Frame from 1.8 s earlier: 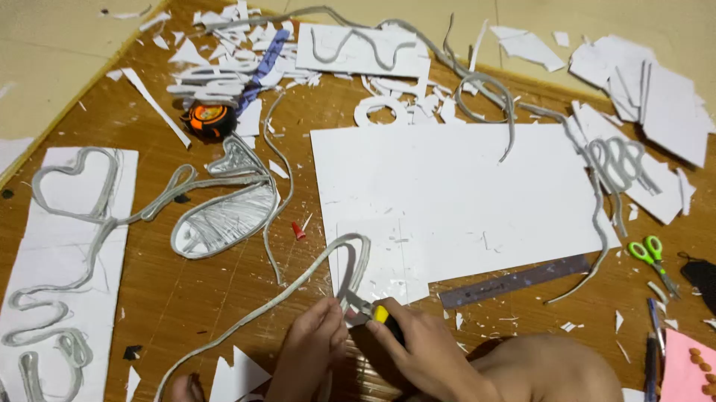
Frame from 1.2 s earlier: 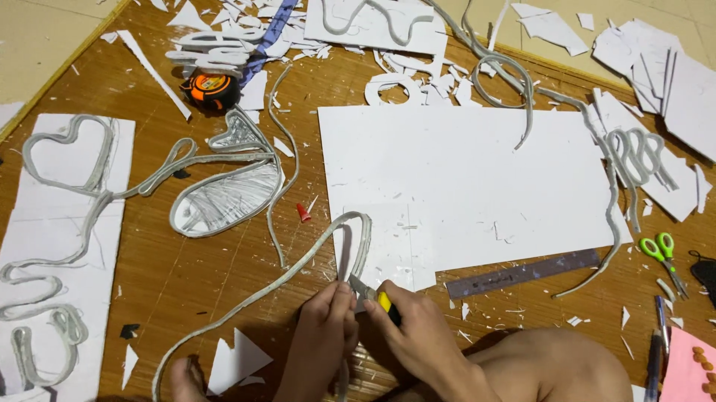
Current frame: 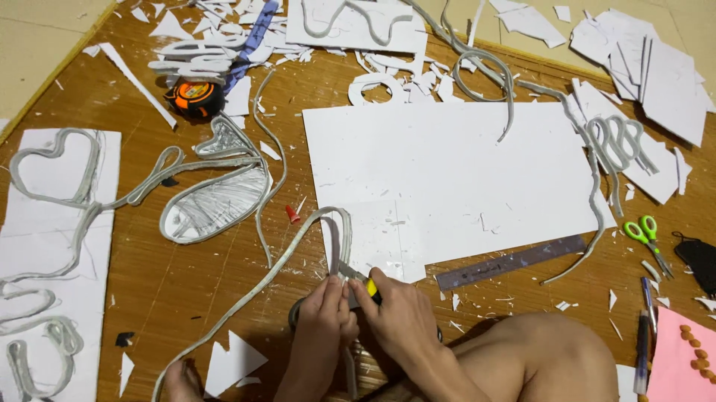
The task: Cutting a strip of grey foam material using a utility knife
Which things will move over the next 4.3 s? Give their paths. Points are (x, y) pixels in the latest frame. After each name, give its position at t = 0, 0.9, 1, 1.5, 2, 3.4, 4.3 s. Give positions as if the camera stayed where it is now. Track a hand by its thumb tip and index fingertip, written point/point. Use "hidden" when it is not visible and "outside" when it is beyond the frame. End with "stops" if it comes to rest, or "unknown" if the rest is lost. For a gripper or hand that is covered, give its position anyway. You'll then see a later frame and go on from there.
yellow and black utility knife: (370, 287) (379, 274) (382, 275) (379, 301) (376, 299) stops
long grey foam strip: (309, 221) (309, 235) (310, 237) (329, 260) (337, 259) (331, 254) (334, 252)
right hand: (352, 284)/(373, 295) (360, 270)/(379, 278) (361, 273)/(377, 285) (360, 300)/(382, 307) (356, 298)/(375, 306) (351, 293)/(373, 297) (350, 297)/(371, 295)

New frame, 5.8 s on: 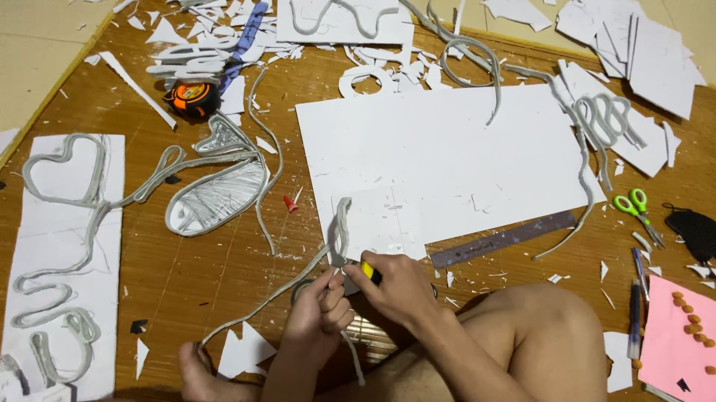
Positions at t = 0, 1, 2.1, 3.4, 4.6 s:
long grey foam strip: (333, 230) (332, 228) (321, 218) (327, 224) (330, 217)
left hand: (331, 268)/(333, 287) (334, 260)/(340, 276) (325, 268)/(329, 296) (339, 271)/(337, 286) (345, 270)/(348, 295)
right hand: (346, 269)/(364, 277) (343, 261)/(362, 273) (347, 282)/(369, 295) (346, 273)/(363, 271) (352, 269)/(377, 286)

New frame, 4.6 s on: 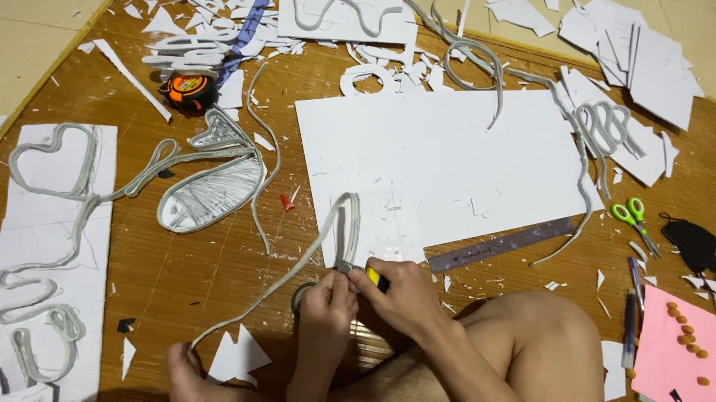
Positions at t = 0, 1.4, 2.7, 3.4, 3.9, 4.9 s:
long grey foam strip: (330, 219) (316, 202) (316, 198) (314, 199) (322, 207) (315, 204)
left hand: (344, 274)/(347, 300) (344, 272)/(352, 295) (344, 273)/(358, 290) (343, 268)/(356, 291) (337, 269)/(351, 289) (339, 271)/(358, 285)
right hand: (352, 274)/(376, 291) (353, 266)/(375, 287) (354, 267)/(376, 285) (353, 258)/(373, 279) (355, 264)/(371, 276) (353, 265)/(374, 285)

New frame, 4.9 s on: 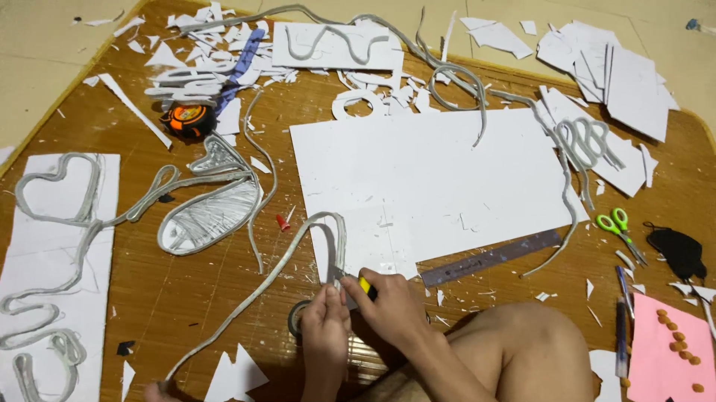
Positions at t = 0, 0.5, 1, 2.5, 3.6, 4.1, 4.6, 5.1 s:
long grey foam strip: (308, 223) (304, 225) (303, 228) (318, 233) (306, 222) (308, 220) (314, 229) (330, 246)
left hand: (332, 287)/(350, 301) (332, 291)/(344, 310) (321, 289)/(338, 306) (333, 294)/(344, 307) (330, 289)/(339, 309) (333, 289)/(341, 312) (332, 292)/(341, 317) (317, 290)/(327, 313)

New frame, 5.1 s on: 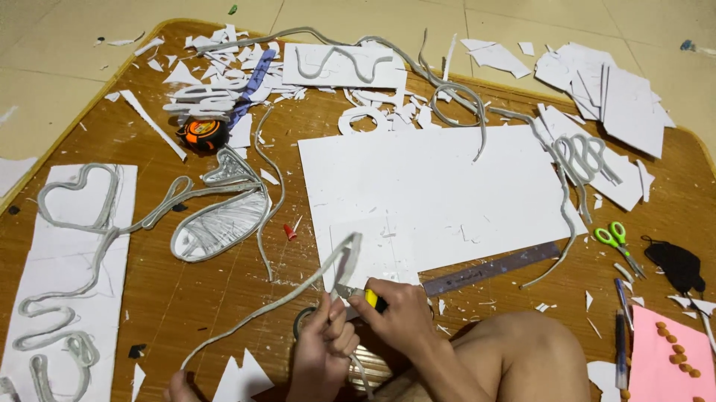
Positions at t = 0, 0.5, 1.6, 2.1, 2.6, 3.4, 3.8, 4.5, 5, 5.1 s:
long grey foam strip: (336, 254) (325, 249) (278, 223) (307, 228) (322, 242) (321, 244) (327, 247) stops
left hand: (323, 295)/(332, 318) (334, 305)/(336, 327) (314, 302)/(334, 319) (332, 303)/(346, 329) (327, 298)/(336, 323) (333, 300)/(336, 323) (330, 301)/(337, 328) (332, 298)/(335, 321) stops

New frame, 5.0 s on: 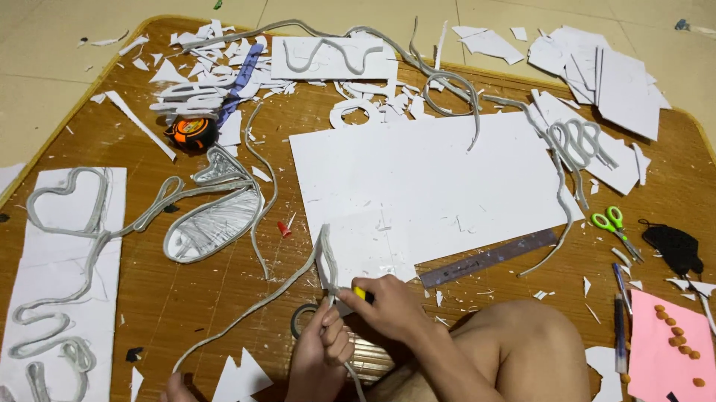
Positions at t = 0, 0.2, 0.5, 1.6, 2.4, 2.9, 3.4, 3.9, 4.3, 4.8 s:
yellow and black utility knife: (360, 293) (360, 296) (358, 294) (366, 278) (361, 302) (362, 299) (360, 301) (365, 285) (358, 303) (358, 299)
right hand: (339, 294)/(357, 311) (338, 296)/(359, 310) (334, 299)/(350, 290) (345, 275)/(365, 292) (341, 299)/(362, 320) (342, 299)/(368, 312) (337, 302)/(361, 317) (344, 285)/(358, 302) (335, 303)/(356, 319) (337, 303)/(363, 309)

